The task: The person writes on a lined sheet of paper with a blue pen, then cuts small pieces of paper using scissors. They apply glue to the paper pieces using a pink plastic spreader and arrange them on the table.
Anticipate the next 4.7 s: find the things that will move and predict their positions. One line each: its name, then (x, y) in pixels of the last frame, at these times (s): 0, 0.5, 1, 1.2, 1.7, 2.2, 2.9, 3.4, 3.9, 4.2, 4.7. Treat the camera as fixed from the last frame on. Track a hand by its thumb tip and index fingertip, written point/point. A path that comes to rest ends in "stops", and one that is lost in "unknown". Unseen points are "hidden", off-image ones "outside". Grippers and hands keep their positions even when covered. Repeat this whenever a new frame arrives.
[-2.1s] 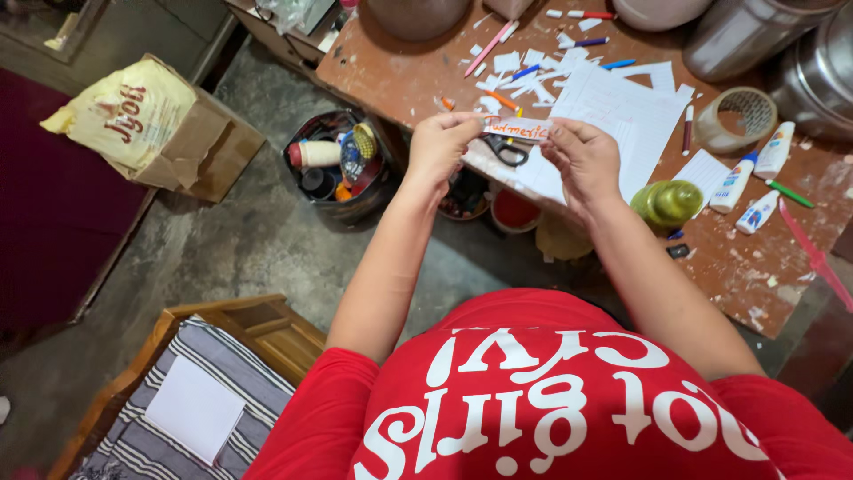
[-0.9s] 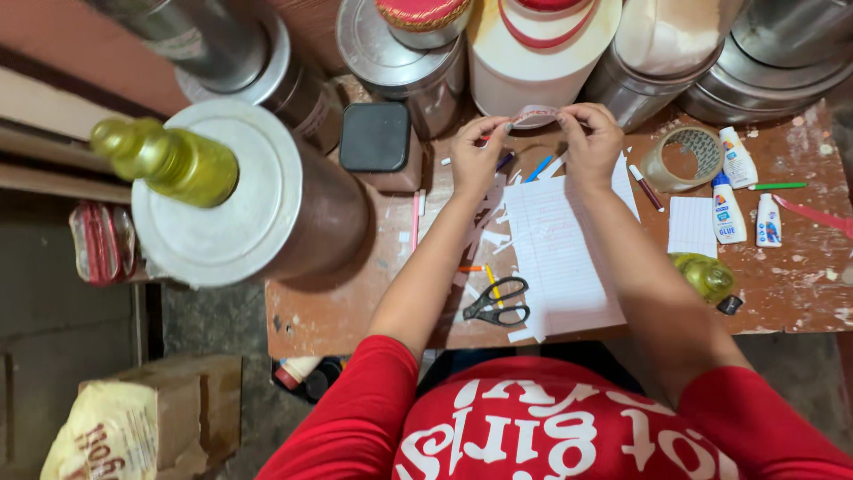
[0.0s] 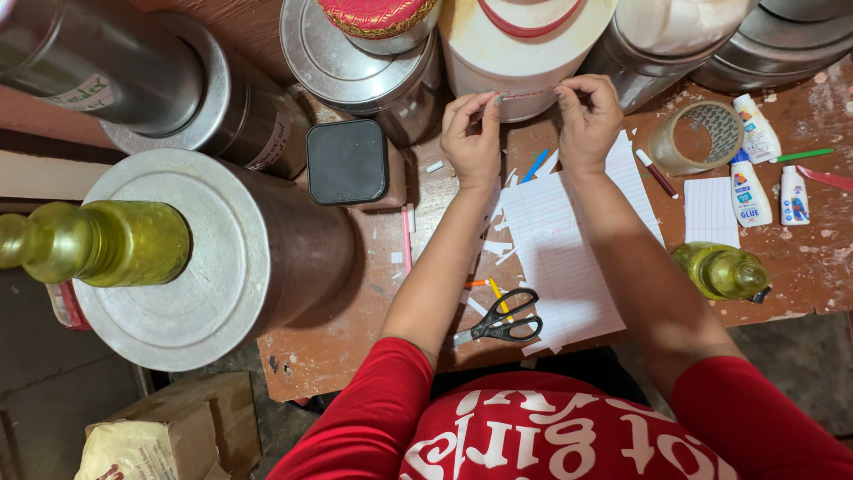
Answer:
paper label with red writing: (528, 95) (527, 98) (523, 95) (521, 98) (520, 102) (521, 99) (520, 179) stops
left hand: (495, 100)/(490, 93) (495, 103)/(473, 94) (513, 107)/(461, 88) (513, 100)/(458, 85) (491, 104)/(453, 85) (489, 104)/(451, 86) (518, 201)/(516, 198) (499, 223)/(521, 226) (513, 267)/(525, 259) (499, 316)/(493, 314) (457, 339)/(457, 331)
right hand: (556, 86)/(566, 86) (561, 89)/(578, 83) (543, 101)/(588, 67) (530, 97)/(589, 60) (550, 93)/(590, 66) (552, 94)/(589, 66) (573, 215)/(577, 217) (531, 328)/(534, 249) (537, 370)/(520, 303) (548, 379)/(535, 360) (616, 302)/(644, 305)

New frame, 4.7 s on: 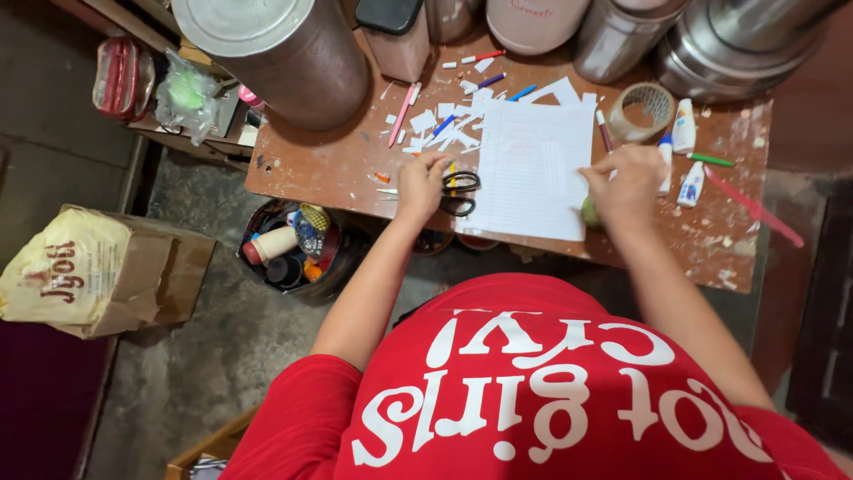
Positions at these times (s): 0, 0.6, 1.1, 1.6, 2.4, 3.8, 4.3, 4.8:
left hand: (447, 159)/(449, 156) (446, 163)/(447, 160) (544, 285)/(568, 238) (557, 222)/(587, 241) (575, 259)/(591, 253) (531, 207)/(522, 169) (543, 212)/(530, 170) (562, 223)/(547, 178)
right hand: (577, 175)/(597, 179) (637, 233)/(646, 234) (575, 221)/(524, 220) (540, 270)/(581, 224) (651, 389)/(683, 369) (619, 258)/(642, 226) (665, 171)/(670, 150) (584, 140)/(581, 126)

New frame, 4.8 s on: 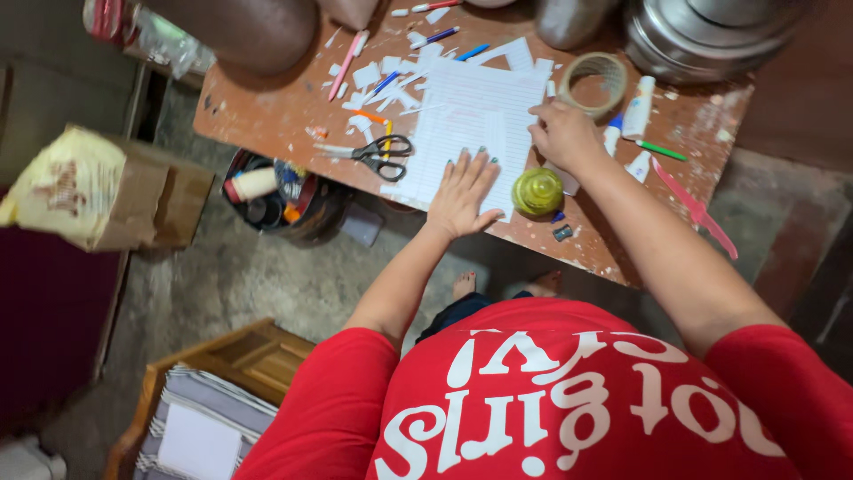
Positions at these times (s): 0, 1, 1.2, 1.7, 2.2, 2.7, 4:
black-handled scissors: (369, 155) (353, 132) (341, 121) (319, 97) (321, 75) stops
light blue pen: (472, 53) (474, 51) (474, 46) (485, 42) (437, 54) (449, 60) (449, 60)
dark blue pen with white tip: (385, 83) (385, 83) (385, 83) (385, 83) (385, 83) (407, 70) (501, 120)
left hand: (502, 212)/(493, 164) (383, 165)/(381, 123) (370, 156)/(368, 113) (355, 119)/(337, 75) (357, 74)/(335, 39) (359, 82)/(349, 56) (392, 78)/(388, 83)
right hand: (530, 128)/(530, 113) (490, 55)/(487, 43) (489, 52)/(485, 38) (501, 49)/(500, 45) (427, 61)/(430, 51) (413, 81)/(417, 76) (480, 129)/(503, 120)

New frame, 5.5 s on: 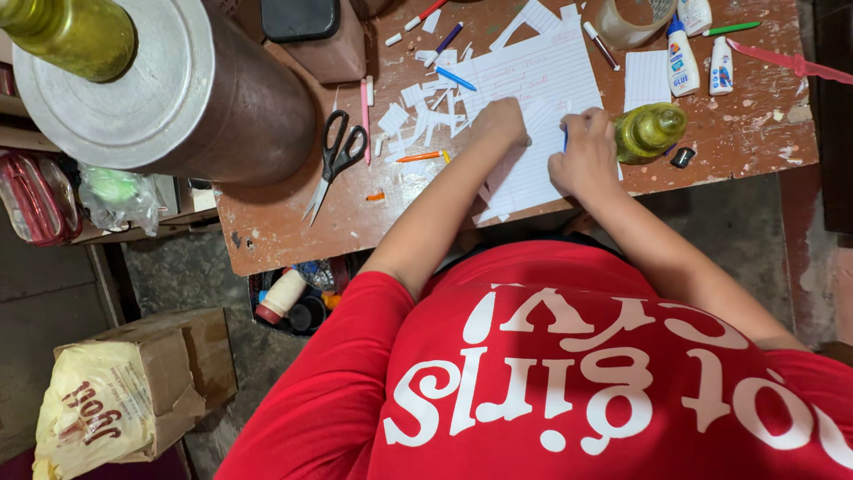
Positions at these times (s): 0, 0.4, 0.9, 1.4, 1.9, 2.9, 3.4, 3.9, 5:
small white paper piece: hidden (526, 127) (517, 117) (510, 91) (514, 96) (512, 96) (516, 94) (511, 76) (504, 70)
left hand: (527, 145)/(511, 117) (523, 145)/(509, 109) (504, 133)/(502, 125) (483, 87)/(491, 92) (500, 98)/(510, 93) (502, 100)/(507, 99) (497, 100)/(501, 96) (496, 88)/(498, 74) (497, 78)/(472, 47)
right hand: (563, 155)/(568, 123) (530, 134)/(541, 96) (537, 125)/(538, 115) (531, 96)/(539, 84) (523, 109)/(525, 84) (519, 105)/(520, 70) (517, 107)/(520, 67) (517, 72)/(523, 42) (523, 58)/(538, 26)

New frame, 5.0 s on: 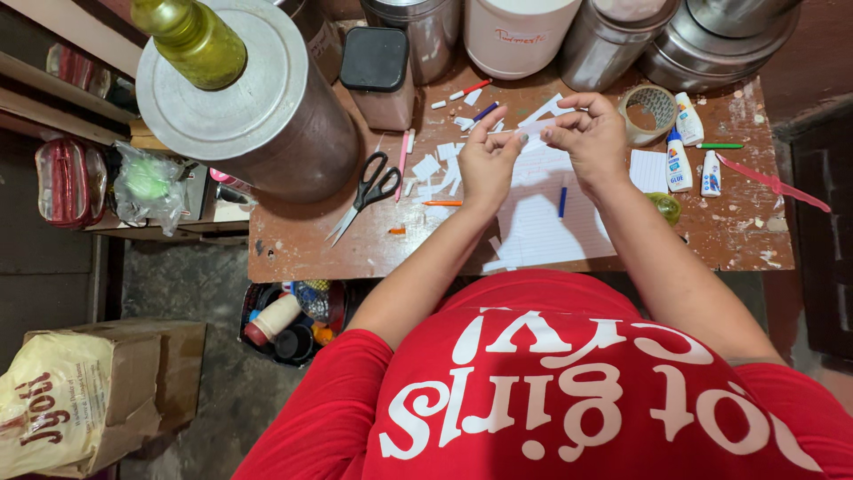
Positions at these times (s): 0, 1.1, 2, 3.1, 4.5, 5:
black-handled scissors: (367, 195) (367, 195) (367, 195) (367, 195) (369, 202) (428, 226)
small white paper piece: (529, 135) (521, 132) (484, 152) (373, 254) (325, 262) (350, 217)
left hand: (522, 140)/(505, 112) (498, 115)/(465, 88) (476, 152)/(484, 142) (360, 256)/(359, 249) (322, 262)/(322, 253) (348, 216)/(351, 207)
right hand: (547, 127)/(563, 105) (540, 125)/(562, 111) (494, 153)/(504, 142) (383, 246)/(381, 231) (402, 201)/(374, 180) (440, 252)/(427, 219)

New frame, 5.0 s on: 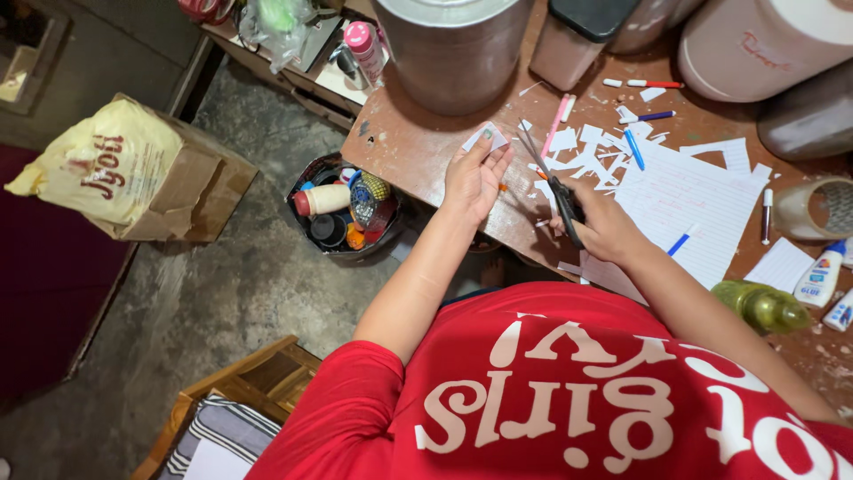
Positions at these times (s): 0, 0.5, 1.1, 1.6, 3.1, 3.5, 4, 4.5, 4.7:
black-handled scissors: (556, 189) (542, 175) (540, 175) (541, 176) (537, 186) (552, 187) (537, 178) stops
small white paper piece: (485, 137) (491, 137) (488, 142) (488, 142) (501, 145) (566, 155) (642, 234) (634, 249) (636, 247)
left hand: (485, 136)/(490, 130) (497, 141)/(501, 131) (498, 142)/(503, 131) (498, 141)/(502, 133) (502, 145)/(505, 136) (575, 155)/(585, 147) (648, 240)/(650, 237) (620, 227)/(625, 222) (603, 200)/(607, 195)
right hand: (553, 221)/(559, 182) (543, 211)/(553, 172) (540, 206)/(552, 170) (536, 206)/(550, 173) (553, 198)/(557, 182) (587, 206)/(597, 184) (656, 250)/(674, 240) (656, 251)/(665, 247) (653, 251)/(663, 247)

